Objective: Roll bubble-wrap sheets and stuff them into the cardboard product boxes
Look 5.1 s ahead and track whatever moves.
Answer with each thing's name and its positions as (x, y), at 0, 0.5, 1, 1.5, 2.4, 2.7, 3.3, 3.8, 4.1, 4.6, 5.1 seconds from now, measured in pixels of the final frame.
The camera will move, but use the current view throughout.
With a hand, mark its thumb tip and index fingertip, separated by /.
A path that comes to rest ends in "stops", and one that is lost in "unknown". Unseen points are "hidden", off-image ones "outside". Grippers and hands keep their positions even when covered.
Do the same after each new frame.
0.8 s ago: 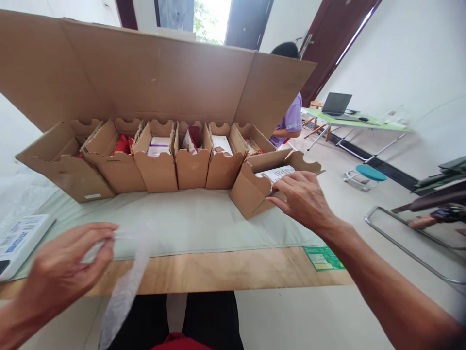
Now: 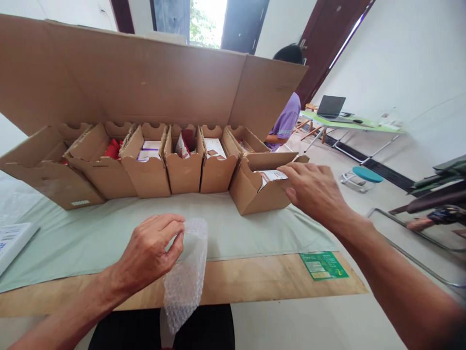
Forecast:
clear bubble-wrap sheet: (186, 272) (182, 269) (172, 212) (174, 244) (165, 224) (159, 238) (160, 248) (169, 249) (163, 250) (168, 229) (167, 228)
left hand: (177, 227)/(181, 232) (160, 222)/(162, 228) (121, 211)/(132, 212) (127, 244)/(138, 237) (114, 219)/(114, 226) (118, 265)/(123, 268) (158, 248)/(162, 227) (141, 239)/(145, 221) (116, 222)/(126, 209) (118, 212)/(125, 203) (168, 230)/(170, 212)
right hand: (285, 181)/(278, 177) (212, 192)/(206, 183) (214, 215)/(200, 213) (210, 230)/(204, 227) (221, 221)/(214, 215) (219, 253)/(209, 259) (165, 252)/(160, 230) (225, 232)/(224, 224) (209, 222)/(208, 217) (212, 203)/(208, 196) (171, 224)/(168, 208)

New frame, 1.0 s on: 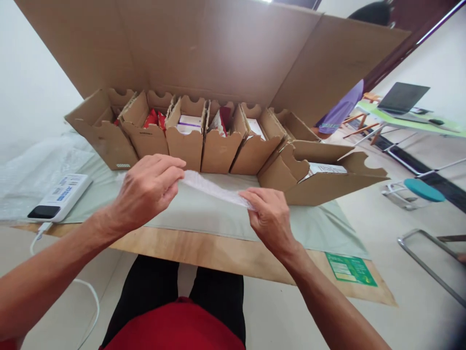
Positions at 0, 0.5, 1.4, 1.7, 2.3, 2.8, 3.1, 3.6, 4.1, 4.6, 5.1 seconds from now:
clear bubble-wrap sheet: (213, 190) (204, 220) (209, 199) (195, 212) (190, 221) (197, 223) (191, 223) (196, 206) stops
left hand: (173, 179)/(182, 182) (164, 211)/(173, 207) (162, 186)/(161, 192) (158, 226)/(161, 230) (188, 220)/(192, 203) (174, 210)/(177, 194) (153, 191)/(160, 181) (155, 182)/(160, 175) (197, 207)/(199, 191) (162, 211)/(162, 195) (180, 240)/(185, 216)
right hand: (250, 200)/(235, 196) (239, 214)/(232, 210) (265, 205)/(262, 198) (251, 236)/(241, 238) (195, 225)/(191, 205) (252, 219)/(250, 212) (236, 207)/(235, 202) (242, 189)/(238, 183) (200, 202)/(198, 187) (247, 227)/(244, 214) (244, 233)/(236, 233)

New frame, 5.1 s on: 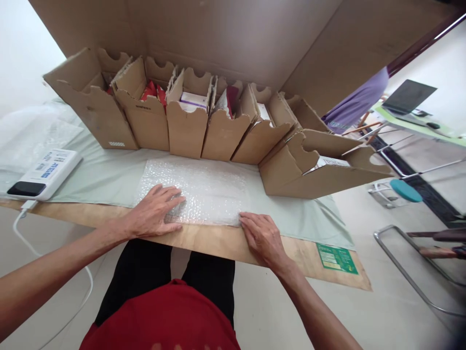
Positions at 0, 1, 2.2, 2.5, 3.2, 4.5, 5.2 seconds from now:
clear bubble-wrap sheet: (198, 193) (213, 208) (210, 207) (208, 207) (203, 214) (205, 195) (207, 212)
left hand: (179, 225)/(185, 202) (173, 188)/(170, 185) (174, 212)/(181, 201) (168, 186)/(176, 176) (162, 192)/(158, 193) (193, 197)/(199, 185) (157, 176)/(161, 176)
right hand: (245, 222)/(236, 222) (262, 221)/(263, 211) (263, 229)/(256, 219) (252, 211)/(249, 202) (254, 208)/(253, 204) (226, 200)/(222, 190) (251, 217)/(252, 220)

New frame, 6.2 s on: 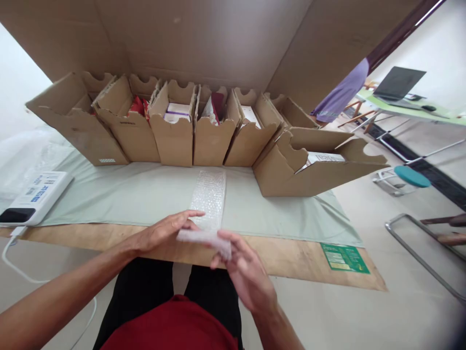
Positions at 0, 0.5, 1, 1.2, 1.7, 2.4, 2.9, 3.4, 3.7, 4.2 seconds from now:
clear bubble-wrap sheet: (208, 214) (206, 205) (207, 206) (206, 211) (207, 207) (204, 213) (216, 234) (389, 172) (335, 148) (304, 163)
left hand: (188, 219)/(206, 218) (194, 232)/(202, 216) (189, 231)/(198, 232) (192, 227)/(198, 223) (197, 228)/(202, 219) (188, 224)/(186, 211) (211, 229)/(200, 205) (295, 182)/(311, 152) (297, 169)/(312, 167) (295, 171)/(312, 170)
right hand: (238, 258)/(219, 234) (219, 215)/(226, 198) (217, 234)/(209, 232) (214, 236)/(214, 221) (215, 232)/(206, 225) (215, 224)/(210, 215) (225, 249)/(224, 224) (407, 181)/(400, 183) (344, 142)/(348, 145) (307, 156)/(306, 154)

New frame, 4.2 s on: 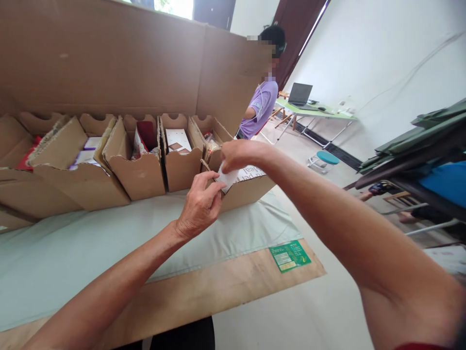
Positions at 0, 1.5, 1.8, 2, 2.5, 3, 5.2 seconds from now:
clear bubble-wrap sheet: (227, 178) (225, 183) (222, 189) (218, 194) (210, 207) (149, 234) (250, 292)
cardboard box with white Super Meal carton: (246, 185) (246, 185) (246, 185) (246, 185) (250, 203) (204, 220) (248, 251)
left hand: (216, 191)/(228, 187) (212, 191)/(223, 189) (206, 197)/(205, 167) (213, 209)/(208, 180) (216, 239)/(203, 203) (152, 267)/(141, 231) (199, 296)/(198, 263)
right hand: (227, 171)/(228, 169) (222, 177)/(215, 179) (269, 154)/(262, 154) (297, 182)/(302, 172) (269, 228)/(270, 207) (218, 255)/(227, 230) unknown

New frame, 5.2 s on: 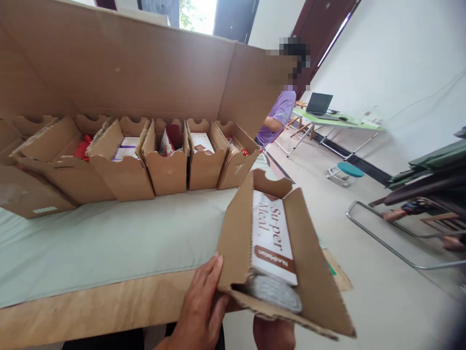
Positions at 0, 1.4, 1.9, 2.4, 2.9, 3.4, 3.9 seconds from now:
cardboard box with white Super Meal carton: (273, 251) (270, 165) (271, 161) (271, 161) (272, 161) (269, 155) (269, 155)
cardboard box with red and gold snack packets: (235, 154) (235, 154) (234, 153) (239, 160) (239, 160) (239, 160) (241, 175)
left hand: (220, 292)/(221, 258) (254, 251)/(256, 233) (251, 247)/(252, 233) (203, 230)/(211, 227) (204, 231)/(211, 227) (204, 230)/(211, 227) (193, 215)/(195, 201)

